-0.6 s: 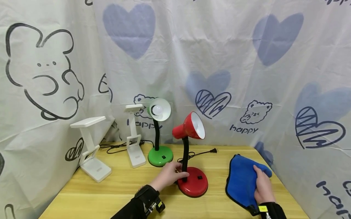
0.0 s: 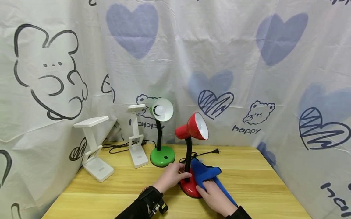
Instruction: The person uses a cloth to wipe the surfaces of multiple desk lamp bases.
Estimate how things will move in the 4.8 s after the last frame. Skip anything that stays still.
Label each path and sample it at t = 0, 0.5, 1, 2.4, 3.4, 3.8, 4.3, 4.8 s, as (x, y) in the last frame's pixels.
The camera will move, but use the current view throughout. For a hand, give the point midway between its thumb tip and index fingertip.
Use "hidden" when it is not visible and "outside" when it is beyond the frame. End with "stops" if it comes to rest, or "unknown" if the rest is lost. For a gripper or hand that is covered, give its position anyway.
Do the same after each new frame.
blue cloth: (209, 176) (206, 176) (201, 166) (204, 181) (203, 167) (208, 174) (206, 181) (205, 174)
right hand: (198, 190) (191, 187) (189, 176) (191, 198) (191, 174) (202, 186) (201, 200) (192, 189)

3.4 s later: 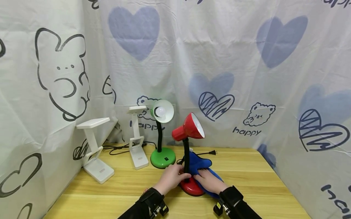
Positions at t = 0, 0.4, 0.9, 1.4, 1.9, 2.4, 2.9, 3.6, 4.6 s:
blue cloth: (203, 168) (209, 175) (207, 183) (205, 176) (200, 166) (203, 171) (206, 182) (200, 166) (205, 180)
right hand: (192, 175) (203, 188) (202, 201) (193, 191) (189, 175) (191, 184) (198, 202) (190, 178) (201, 197)

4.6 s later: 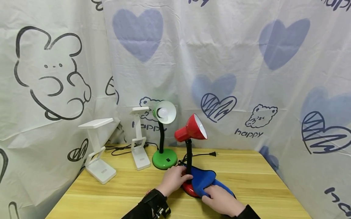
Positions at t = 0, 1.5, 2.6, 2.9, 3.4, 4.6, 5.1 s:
blue cloth: (207, 182) (202, 170) (206, 181) (205, 174) (196, 173) (211, 181) (213, 186)
right hand: (204, 198) (195, 183) (198, 197) (195, 186) (188, 170) (207, 173) (210, 178)

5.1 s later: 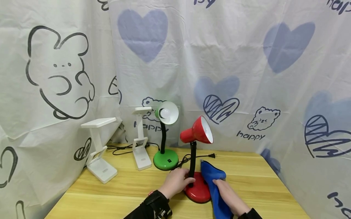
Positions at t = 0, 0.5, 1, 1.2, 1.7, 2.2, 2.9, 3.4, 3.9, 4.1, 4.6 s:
blue cloth: (215, 187) (202, 174) (196, 173) (196, 173) (202, 173) (215, 185) (217, 191) (213, 193) (196, 194) (193, 194) (200, 195)
right hand: (212, 180) (198, 167) (188, 168) (189, 168) (200, 168) (212, 184) (215, 196) (207, 195) (191, 195) (190, 194) (199, 198)

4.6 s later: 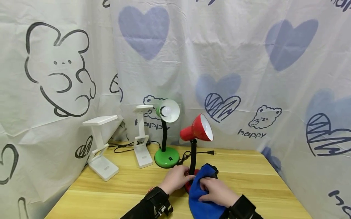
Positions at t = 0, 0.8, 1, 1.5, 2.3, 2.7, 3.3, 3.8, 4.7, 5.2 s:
blue cloth: (201, 193) (208, 193) (199, 193) (193, 196) (218, 194) (220, 194) (198, 196) (194, 196) (216, 195) (222, 192)
right hand: (200, 196) (205, 195) (195, 195) (192, 190) (217, 192) (217, 191) (194, 194) (190, 189) (214, 194) (217, 186)

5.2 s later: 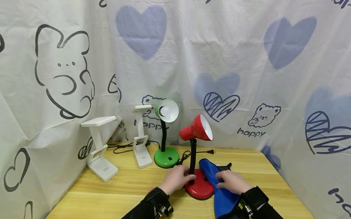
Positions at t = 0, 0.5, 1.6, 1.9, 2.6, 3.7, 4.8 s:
blue cloth: (222, 192) (207, 194) (194, 195) (205, 195) (222, 190) (206, 191) (206, 189)
right hand: (217, 186) (202, 195) (193, 193) (203, 196) (212, 182) (193, 181) (190, 174)

